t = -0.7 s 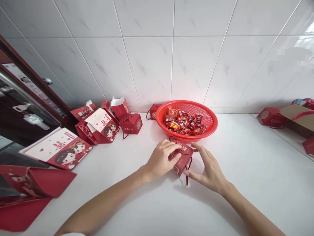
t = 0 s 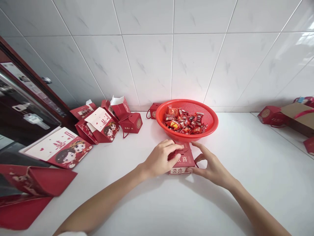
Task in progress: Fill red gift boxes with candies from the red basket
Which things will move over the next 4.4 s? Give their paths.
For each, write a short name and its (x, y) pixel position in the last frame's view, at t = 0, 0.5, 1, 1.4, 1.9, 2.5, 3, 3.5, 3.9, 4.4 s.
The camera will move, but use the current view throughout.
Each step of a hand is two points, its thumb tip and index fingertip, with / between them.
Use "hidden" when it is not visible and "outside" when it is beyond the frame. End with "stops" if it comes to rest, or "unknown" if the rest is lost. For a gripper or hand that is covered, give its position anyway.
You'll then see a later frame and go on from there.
small red gift box with cord handle: (182, 159) (183, 159) (188, 161) (188, 159) (195, 156) (240, 153) hidden hidden hidden hidden
left hand: (179, 153)/(183, 149) (180, 154)/(184, 148) (183, 154)/(189, 149) (174, 145)/(177, 145) (189, 164)/(189, 156) (185, 166)/(185, 155) (187, 168)/(186, 160) (190, 168)/(186, 164) (173, 142)/(173, 143) (92, 114)/(91, 109)
right hand: (187, 167)/(189, 142) (198, 157)/(194, 145) (185, 172)/(184, 148) (190, 163)/(185, 147) (196, 161)/(189, 148) (242, 153)/(238, 147) unknown

